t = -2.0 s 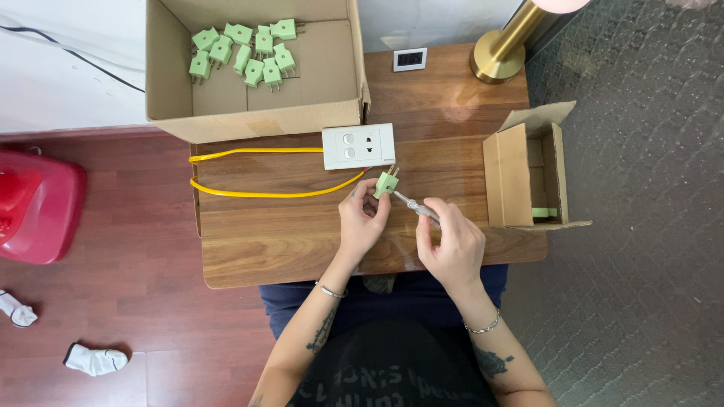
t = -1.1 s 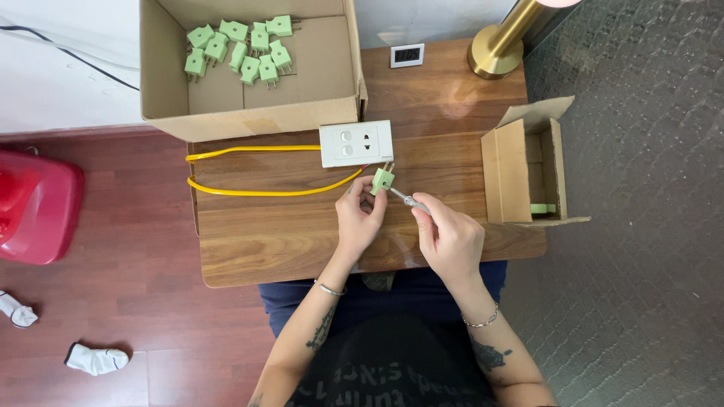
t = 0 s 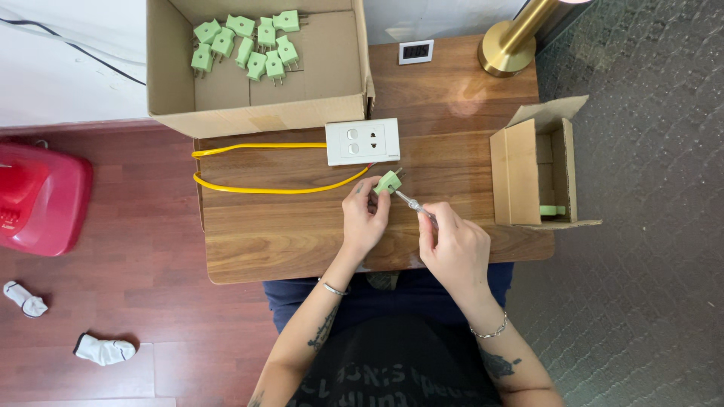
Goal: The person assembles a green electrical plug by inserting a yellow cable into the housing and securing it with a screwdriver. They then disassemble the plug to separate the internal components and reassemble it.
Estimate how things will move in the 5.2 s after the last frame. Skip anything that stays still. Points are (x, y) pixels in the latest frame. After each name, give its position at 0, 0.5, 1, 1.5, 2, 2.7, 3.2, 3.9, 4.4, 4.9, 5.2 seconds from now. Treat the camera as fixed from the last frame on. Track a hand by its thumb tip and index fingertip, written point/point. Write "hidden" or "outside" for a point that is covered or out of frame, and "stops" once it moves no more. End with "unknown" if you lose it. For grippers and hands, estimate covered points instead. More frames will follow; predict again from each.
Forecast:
green two-pin plug: (389, 182) (390, 181) (390, 181) (390, 182) (388, 183) (387, 182) (388, 176) (389, 178) (394, 186) (489, 187) (587, 189)
clear-handled tester screwdriver: (419, 207) (422, 205) (421, 205) (417, 207) (415, 204) (417, 203) (451, 176) (445, 155) stops
left hand: (382, 192)/(384, 181) (383, 190)/(385, 179) (385, 191)/(387, 180) (385, 191)/(386, 180) (382, 193)/(386, 183) (382, 191)/(385, 181) (379, 186)/(379, 176) (383, 189)/(383, 178) (388, 189)/(387, 183) (486, 191)/(482, 176) (583, 188)/(579, 179)
right hand: (423, 216)/(427, 215) (424, 213)/(429, 209) (425, 215)/(425, 213) (419, 217)/(423, 216) (412, 211)/(425, 211) (415, 203)/(429, 214) (462, 181)/(461, 182) (443, 167)/(454, 169) (447, 165)/(456, 162) (449, 168)/(453, 162) (457, 168)/(460, 164)

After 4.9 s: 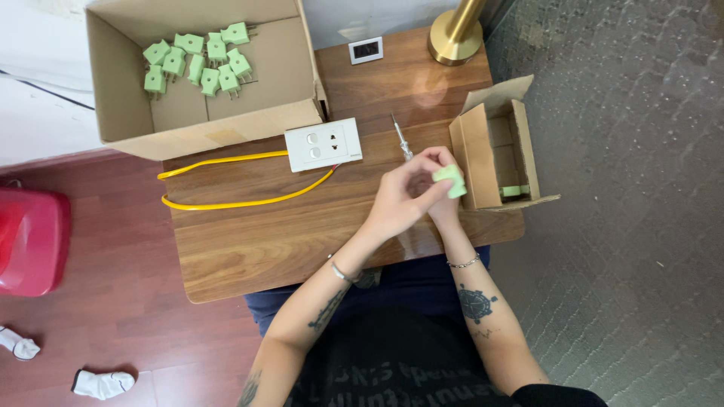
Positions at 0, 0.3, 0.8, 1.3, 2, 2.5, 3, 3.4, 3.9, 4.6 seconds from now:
green two-pin plug: (450, 181) (541, 174) hidden hidden hidden hidden hidden hidden hidden hidden
green two-pin plug: (239, 63) (239, 63) (239, 63) (239, 63) (239, 63) (239, 63) (242, 45) (246, 29) (352, 168) (369, 192)
left hand: (448, 184)/(443, 170) (537, 173)/(534, 165) (497, 188)/(500, 186) (494, 195)/(502, 195) (318, 69)/(328, 67) (242, 58)/(241, 43) (259, 76)/(241, 48) (254, 46)/(238, 19) (358, 180)/(337, 176) (374, 202)/(367, 184)
right hand: (415, 164)/(418, 159) (425, 164)/(426, 160) (432, 160)/(432, 158) (431, 162)/(428, 160) (438, 158)/(434, 156) (439, 160)/(433, 158) (433, 162)/(426, 162) (432, 162)/(425, 162) (429, 162)/(426, 160) (424, 163)/(422, 160)

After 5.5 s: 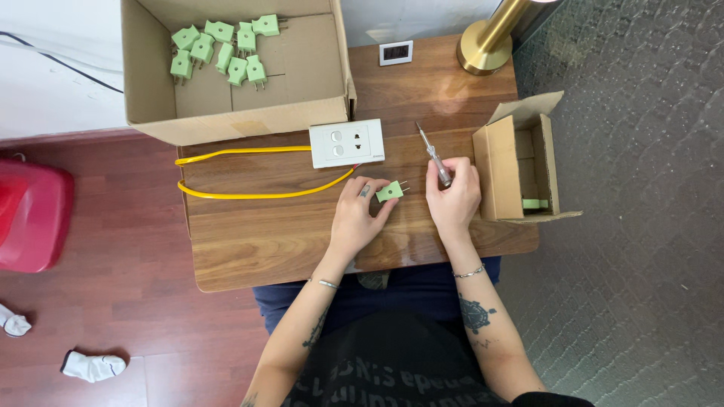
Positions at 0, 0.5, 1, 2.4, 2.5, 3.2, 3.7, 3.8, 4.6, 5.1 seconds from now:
clear-handled tester screwdriver: (433, 154) (431, 178) (406, 174) (402, 186) (403, 183) (398, 177) stops
right hand: (431, 165)/(443, 168) (416, 176)/(429, 172) (392, 174)/(406, 172) (403, 186)/(385, 178) (403, 185)/(388, 169) (396, 177)/(385, 175) (399, 179)/(386, 173) (398, 179)/(385, 166) (394, 188)/(390, 169) (402, 178)/(384, 171)

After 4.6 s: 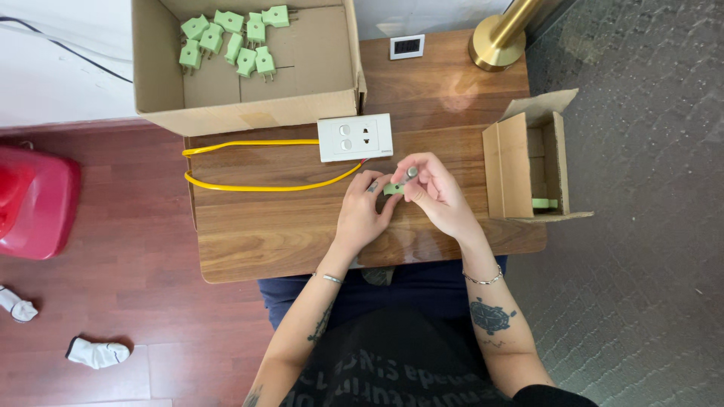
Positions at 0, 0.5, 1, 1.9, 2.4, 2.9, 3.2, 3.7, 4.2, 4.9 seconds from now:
right hand: (403, 184)/(399, 164) (412, 173)/(393, 166) (395, 185)/(406, 176) (398, 182)/(397, 175) (387, 195)/(396, 175) (400, 181)/(388, 176) (392, 194)/(391, 170) (403, 177)/(386, 167) (396, 185)/(399, 170) (397, 188)/(396, 167)

